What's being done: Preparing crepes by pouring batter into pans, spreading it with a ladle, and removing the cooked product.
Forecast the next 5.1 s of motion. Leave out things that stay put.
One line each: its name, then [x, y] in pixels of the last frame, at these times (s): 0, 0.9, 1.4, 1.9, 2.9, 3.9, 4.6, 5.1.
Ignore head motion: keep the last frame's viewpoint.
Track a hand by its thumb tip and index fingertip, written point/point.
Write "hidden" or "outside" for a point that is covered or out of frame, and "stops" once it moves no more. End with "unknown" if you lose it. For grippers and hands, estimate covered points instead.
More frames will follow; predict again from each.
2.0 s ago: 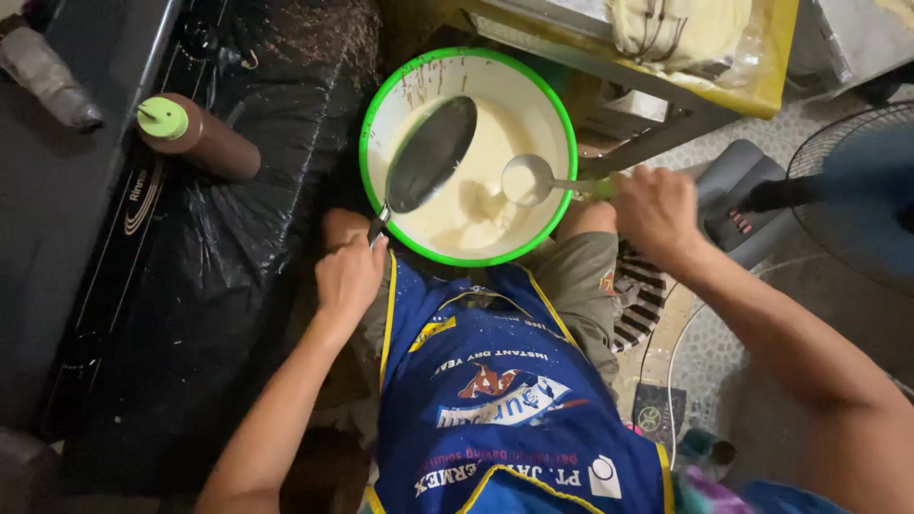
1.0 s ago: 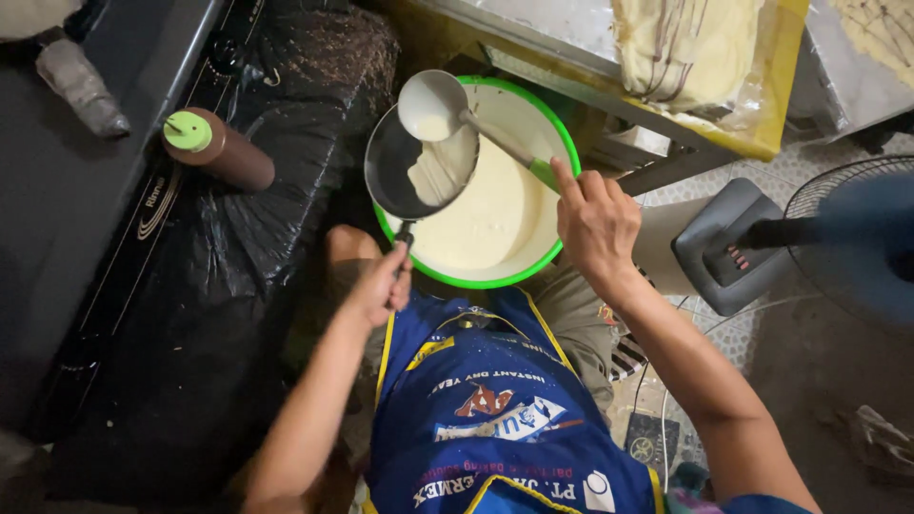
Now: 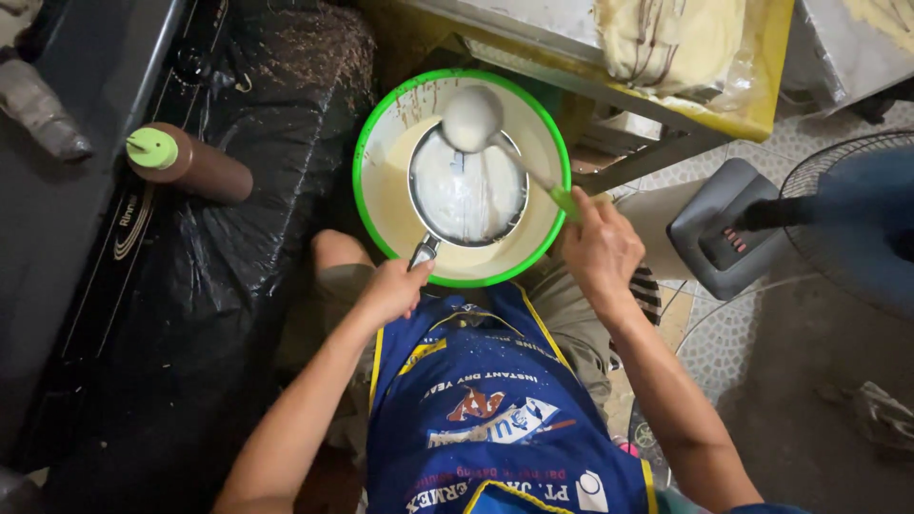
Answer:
green frying pan with black handle: [468, 183] [446, 191] [456, 180] [391, 148] outside hidden hidden outside
dark frying pan with wrapped handle: [29, 97] [29, 97] [29, 97] [29, 97] outside outside outside [35, 190]
ladle with green handle: [514, 154] [548, 152] [527, 242] [521, 224] [545, 259] stops
left hand: [433, 265]/[425, 288] [411, 275]/[395, 295] [386, 253]/[362, 266] [391, 250]/[389, 265] [46, 74]/[87, 106] [274, 315]/[309, 362] [442, 256]/[437, 265] [251, 333]/[245, 319]
right hand: [574, 225]/[575, 188] [598, 214]/[602, 189] [555, 261]/[551, 261] [478, 230]/[481, 210] outside [672, 114]/[691, 79] [677, 69]/[691, 8] [299, 248]/[293, 240]

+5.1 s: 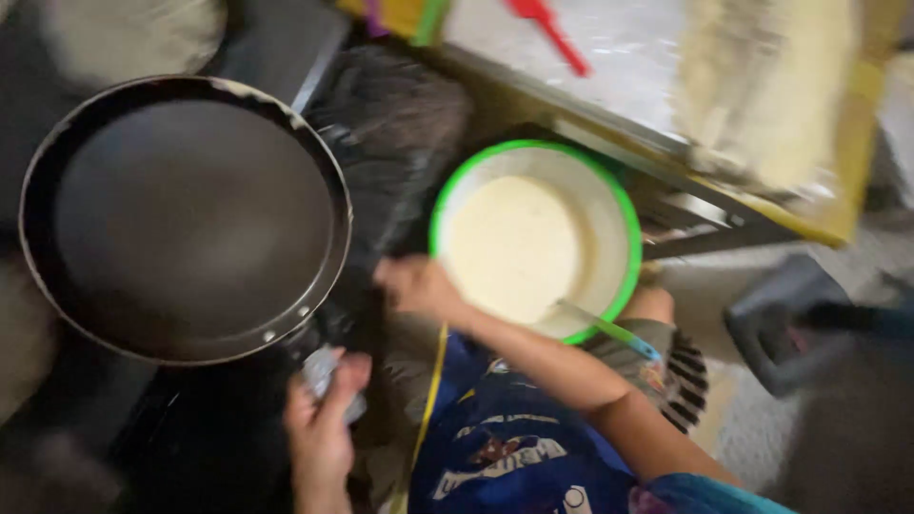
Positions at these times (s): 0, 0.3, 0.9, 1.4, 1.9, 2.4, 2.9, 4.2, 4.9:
dark frying pan with wrapped handle: [186, 218] [137, 347] [547, 281] [544, 273] [262, 261] [336, 256] [622, 255] [442, 238] [495, 247]
ladle with green handle: [603, 326] [603, 326] [603, 326] [603, 326] [603, 326] [603, 326] [603, 326] [603, 326] [616, 291]
chocolate squeeze bottle with green cap: [297, 204] [292, 203] [597, 258] [630, 296] [409, 159] [368, 168] [330, 177] stops
red spatula: [550, 31] [550, 31] [550, 31] [550, 31] [550, 31] [536, 8] [739, 279] [592, 77] [592, 77]
left hand: [345, 373]/[337, 356] [286, 458]/[280, 456] [511, 375]/[505, 380] [510, 370]/[501, 384] [346, 399]/[350, 406] [388, 397]/[387, 371] [578, 338]/[565, 352] [448, 359]/[440, 374] [450, 333]/[426, 321]
right hand: [389, 292]/[385, 285] [280, 241]/[297, 176] [602, 288]/[595, 233] [619, 326]/[634, 279] [390, 192]/[418, 130] [552, 55]/[560, 5] [724, 312]/[732, 301] [585, 157]/[596, 119] [675, 324]/[684, 308]

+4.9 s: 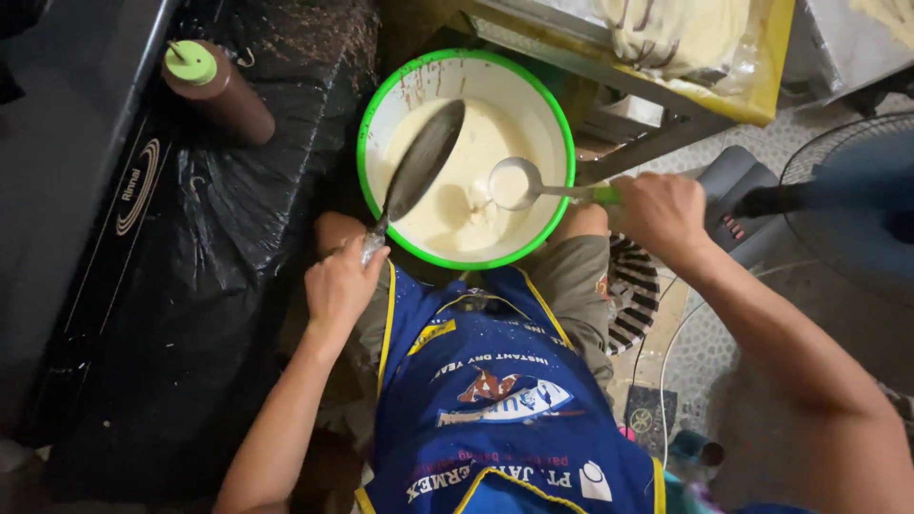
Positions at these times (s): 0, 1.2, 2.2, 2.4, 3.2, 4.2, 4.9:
dark frying pan with wrapped handle: [424, 160] [412, 101] [505, 154] [462, 153] [449, 154] outside hidden
dark frying pan with wrapped handle: outside outside outside outside outside outside [629, 8]
ladle with green handle: [550, 188] [486, 137] [551, 122] [570, 138] [524, 236] hidden [555, 242]
chocolate-striped crepe: outside outside outside outside outside outside [627, 8]
left hand: [386, 251]/[361, 244] [434, 218]/[435, 227] [459, 250]/[454, 266] [432, 247]/[407, 254] [414, 242]/[393, 242] [49, 388]/[80, 383] outside
right hand: [611, 214]/[619, 197] [584, 199]/[567, 171] [602, 201]/[613, 168] [610, 208]/[620, 183] [545, 238]/[550, 223] outside [647, 154]/[641, 174]

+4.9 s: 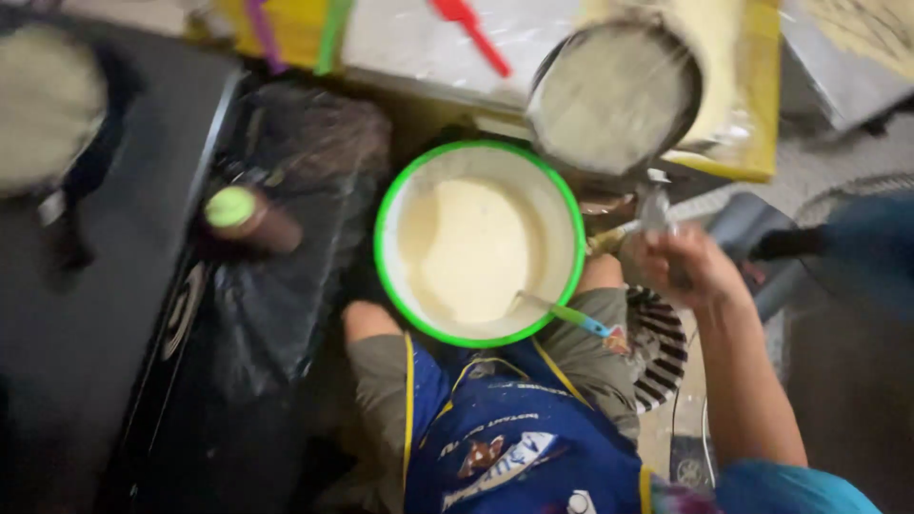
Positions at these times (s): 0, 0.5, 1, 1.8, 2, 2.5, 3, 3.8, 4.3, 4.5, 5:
dark frying pan with wrapped handle: [615, 100] [648, 70] [621, 50] [98, 463] [221, 376] [497, 286] [459, 267] [332, 298] [457, 254] [456, 244] [424, 231]
ladle with green handle: [563, 313] [563, 313] [563, 313] [563, 313] [563, 313] [563, 313] [563, 313] [571, 285] [576, 267] [565, 278] [507, 240]
chocolate squeeze bottle with green cap: [251, 220] [251, 220] [251, 220] [262, 215] [279, 155] [543, 256] [547, 266] [237, 265] stops
right hand: [651, 230]/[648, 248] [670, 182]/[697, 144] [714, 135]/[713, 83] [253, 283]/[286, 179] [249, 188]/[269, 150] [546, 291]/[545, 250] [521, 298]/[558, 261] [503, 313]/[498, 278] [644, 281]/[643, 282] [638, 296]/[641, 274] [599, 284]/[588, 255]

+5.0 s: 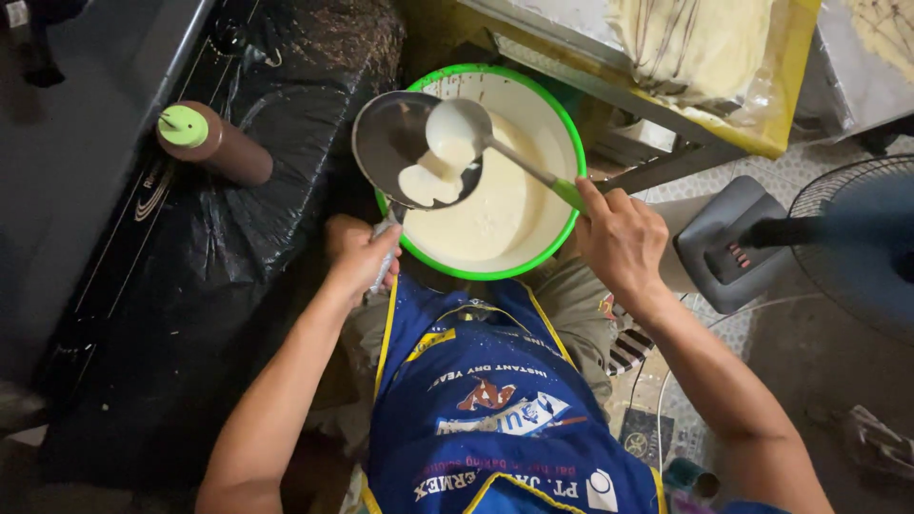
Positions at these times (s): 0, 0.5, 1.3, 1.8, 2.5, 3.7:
green frying pan with black handle: [24, 29] [24, 29] hidden hidden hidden outside
dark frying pan with wrapped handle: [417, 150] [420, 125] [509, 172] [474, 167] [480, 175] outside
ladle with green handle: [503, 150] [503, 147] [565, 142] [579, 168] [531, 248] [536, 256]
left hand: [398, 227]/[398, 253] [438, 241]/[444, 258] [468, 267]/[461, 284] [437, 258]/[407, 268] [415, 252]/[386, 257] [226, 109]/[250, 149]
right hand: [587, 216]/[582, 183] [591, 217]/[586, 185] [611, 224]/[623, 193] [621, 233]/[629, 217] [544, 262]/[548, 253] outside

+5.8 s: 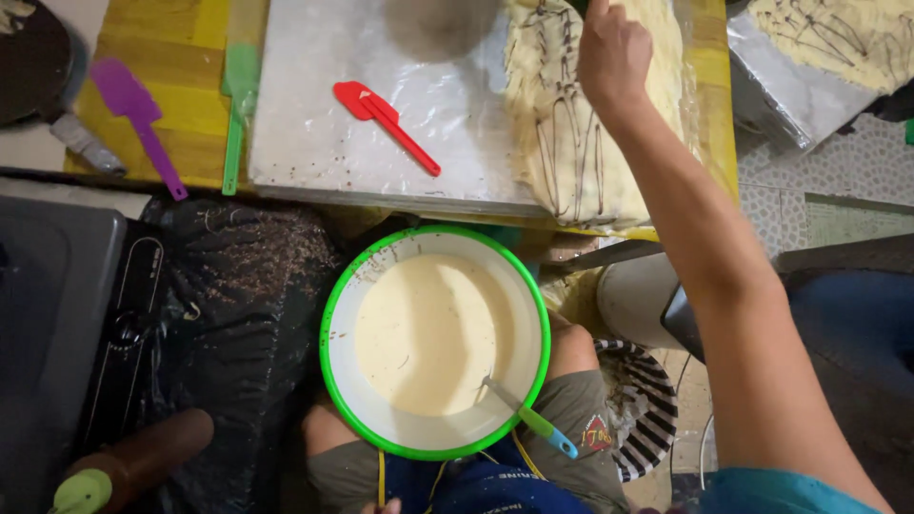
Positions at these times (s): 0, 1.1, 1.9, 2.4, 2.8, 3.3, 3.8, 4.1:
green frying pan with black handle: hidden outside [524, 2] [525, 14] [371, 4] outside [355, 423] [438, 414]
chocolate squeeze bottle with green cap: [131, 464] [131, 464] [131, 464] [131, 464] [131, 464] [119, 448] [416, 457] [508, 461]
left hand: [400, 499]/[399, 492] [528, 31]/[505, 23] outside/[525, 3] [539, 43]/[533, 29] [425, 150]/[429, 163] outside outside outside
right hand: [605, 33]/[605, 4] [575, 6]/[576, 2] unknown

